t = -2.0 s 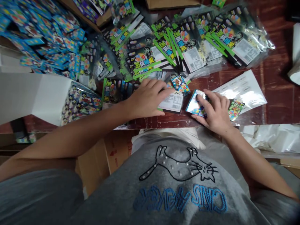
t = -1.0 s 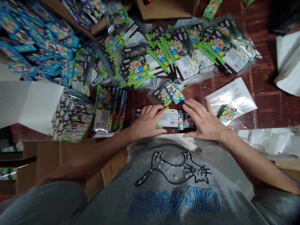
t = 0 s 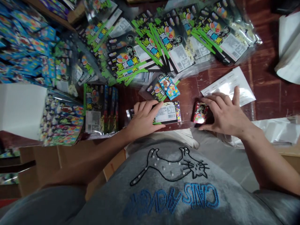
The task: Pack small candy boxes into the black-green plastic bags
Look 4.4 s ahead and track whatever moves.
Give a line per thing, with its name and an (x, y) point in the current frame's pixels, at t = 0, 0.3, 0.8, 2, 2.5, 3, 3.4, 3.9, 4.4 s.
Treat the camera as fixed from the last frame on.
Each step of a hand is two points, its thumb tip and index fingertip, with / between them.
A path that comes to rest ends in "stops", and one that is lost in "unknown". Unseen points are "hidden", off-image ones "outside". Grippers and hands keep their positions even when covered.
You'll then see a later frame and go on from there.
black-green plastic bag: (156, 112) (159, 115) (157, 116) (162, 115) (162, 115) (165, 112) (171, 115) (159, 116) (158, 115)
red candy box: (201, 113) (189, 117) (194, 108) hidden hidden hidden hidden hidden hidden
green candy box: (226, 110) (226, 110) (226, 110) (193, 115) (189, 112) (187, 105) hidden hidden hidden
left hand: (164, 126)/(165, 102) (166, 128)/(167, 104) (165, 127)/(166, 105) (169, 127)/(170, 102) (169, 128)/(170, 103) (172, 125)/(169, 98) (173, 105)/(171, 85) (155, 96)/(159, 95) (161, 96)/(162, 96)
right hand: (196, 126)/(199, 98) (191, 129)/(187, 110) (189, 123)/(191, 102) (192, 126)/(187, 109) (190, 126)/(187, 106) (187, 116)/(191, 100) (183, 96)/(178, 90) (175, 103)/(176, 96) (172, 100)/(173, 99)

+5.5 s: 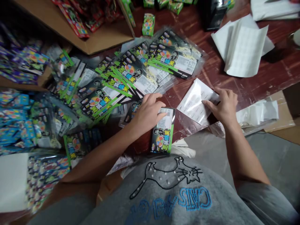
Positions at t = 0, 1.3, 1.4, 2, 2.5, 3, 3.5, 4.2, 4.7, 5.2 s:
black-green plastic bag: (163, 131) (165, 134) (165, 134) (165, 134) (158, 137) (143, 147) (122, 141) (140, 151) (138, 154) (134, 155)
white sticker sheet: (198, 102) (203, 104) (204, 105) (198, 106) (189, 103) stops
left hand: (166, 112)/(166, 107) (201, 86)/(194, 83) (201, 85)/(194, 85) (196, 86)/(190, 90) (157, 114)/(157, 118) (145, 126)/(145, 127) (122, 125)/(113, 114) (140, 146)/(132, 130) (137, 146)/(133, 133) (131, 136)/(131, 132)
right hand: (203, 100)/(211, 89) (219, 92)/(218, 92) (220, 92)/(218, 94) (227, 90)/(228, 89) (180, 108)/(180, 93) (148, 127)/(141, 103) (160, 130)/(161, 101) (148, 144)/(145, 109) (149, 139)/(153, 109) (147, 136)/(149, 105)

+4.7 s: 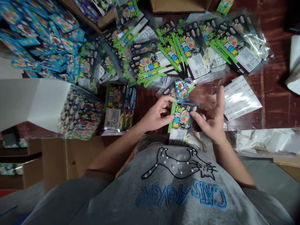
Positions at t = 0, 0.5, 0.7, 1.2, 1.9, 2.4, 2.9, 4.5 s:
black-green plastic bag: (181, 123) (180, 122) (180, 124) (183, 125) (168, 127) (110, 107) hidden hidden
stack of filled candy bags: (119, 108) (119, 108) (119, 108) (119, 108) (119, 108) (122, 110) (114, 119) (86, 124)
white-lidded display carton: (80, 113) (80, 113) (80, 113) (80, 113) (80, 113) (80, 113) (80, 113) (63, 125)
left hand: (174, 117)/(176, 103) (177, 105)/(176, 102) (181, 107)/(179, 107) (183, 113)/(183, 109) (168, 112)/(171, 110) (138, 132)/(122, 119) (115, 142)/(108, 121) (75, 121)/(54, 116)
right hand: (191, 115)/(217, 86) (193, 111)/(212, 82) (193, 111)/(205, 83) (202, 114)/(209, 89) (179, 113)/(173, 110) (113, 82)/(115, 81) (128, 120)/(103, 96) (54, 125)/(47, 104)

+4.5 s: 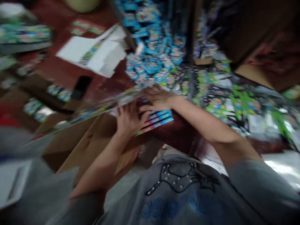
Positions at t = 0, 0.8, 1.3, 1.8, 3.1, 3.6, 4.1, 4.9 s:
white-lidded display carton: (138, 112) (146, 105) (142, 105) stops
black-green plastic bag: hidden (253, 112) (222, 136) (210, 138) (203, 130) (237, 136) stops
blue candy box: (237, 134) (237, 134) (237, 134) (237, 134) (237, 134) (228, 138) (238, 136) (238, 136)
purple candy box: hidden hidden hidden hidden hidden hidden (221, 45) (245, 156)
left hand: (150, 115)/(137, 103) (180, 113)/(175, 102) (234, 134)/(229, 132) (220, 136)/(216, 138) (198, 123)/(191, 114) (238, 54)/(224, 41) (238, 39)/(222, 46) (249, 154)/(249, 157)
right hand: (141, 111)/(142, 94) (250, 116)/(252, 117) (243, 130)/(240, 117) (228, 130)/(229, 122) (215, 126)/(211, 124) (231, 145)/(224, 127) (280, 73)/(278, 60) (262, 117)/(264, 104)

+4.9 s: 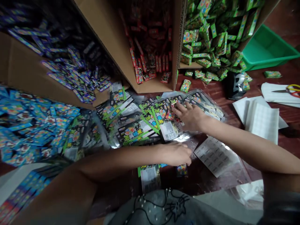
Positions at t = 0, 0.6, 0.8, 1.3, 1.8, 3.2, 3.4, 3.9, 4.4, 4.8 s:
black-green plastic bag: (149, 173) (149, 173) (149, 173) (149, 173) (149, 173) (150, 173) (149, 180) (140, 187) (140, 189) (146, 186)
blue candy box: (165, 155) (165, 155) (165, 155) (165, 155) (165, 155) (170, 165) (171, 169) (171, 163) (167, 178) (167, 180)
purple candy box: (182, 169) (181, 163) (181, 163) (181, 163) (181, 163) (181, 163) (182, 165) (180, 161) (177, 168) (175, 174)
red candy box: (170, 114) (178, 120) (173, 120) (202, 152) hidden (196, 159) (190, 169) (188, 173) (186, 176) (184, 178)
green candy box: (186, 86) (191, 82) (201, 141) (212, 169) (208, 168) hidden (215, 161) stops
left hand: (185, 163)/(186, 166) (182, 125)/(175, 108) (177, 126)/(171, 114) (207, 156)/(202, 141) (207, 183)/(215, 153) (167, 172)/(171, 150) (164, 182)/(167, 151) (142, 191)/(150, 169) (148, 195)/(146, 169) (152, 195)/(151, 168)
right hand: (177, 120)/(173, 108) (188, 91)/(195, 71) (204, 154)/(200, 128) (207, 175)/(208, 155) (215, 194)/(223, 163) (193, 169)/(191, 147) (181, 190)/(180, 149) (173, 177)/(172, 154) (169, 192)/(163, 171) (179, 191)/(172, 162)

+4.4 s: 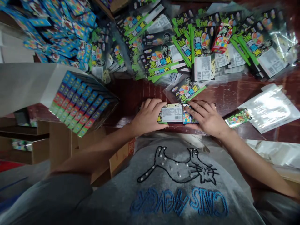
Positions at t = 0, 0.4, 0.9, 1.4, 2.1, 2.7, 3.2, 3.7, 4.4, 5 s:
black-green plastic bag: (163, 113) (168, 112) (172, 112) (177, 112) (179, 112) (211, 102) (223, 111) (233, 113) (249, 122) (247, 129)
purple candy box: (199, 110) (195, 114) (192, 116) hidden hidden hidden hidden hidden hidden hidden
red candy box: (210, 114) (207, 116) (208, 116) (198, 117) hidden hidden hidden hidden hidden hidden
green candy box: (238, 117) (238, 117) (238, 117) (238, 117) (199, 116) (217, 98) hidden hidden hidden hidden
left hand: (165, 124)/(166, 103) (169, 125)/(171, 103) (172, 124)/(175, 103) (174, 124)/(178, 103) (176, 123)/(181, 104) (200, 114)/(206, 89) (205, 114)/(210, 96) (214, 99)/(215, 93) (229, 113)/(225, 110) (242, 117)/(240, 118)
right hand: (186, 125)/(184, 108) (198, 125)/(197, 101) (199, 130)/(203, 99) (197, 128)/(197, 103) (200, 128)/(200, 104) (220, 110)/(223, 84) (221, 105)/(219, 99) (229, 112)/(228, 107) (241, 118)/(234, 119) (281, 99)/(273, 99)

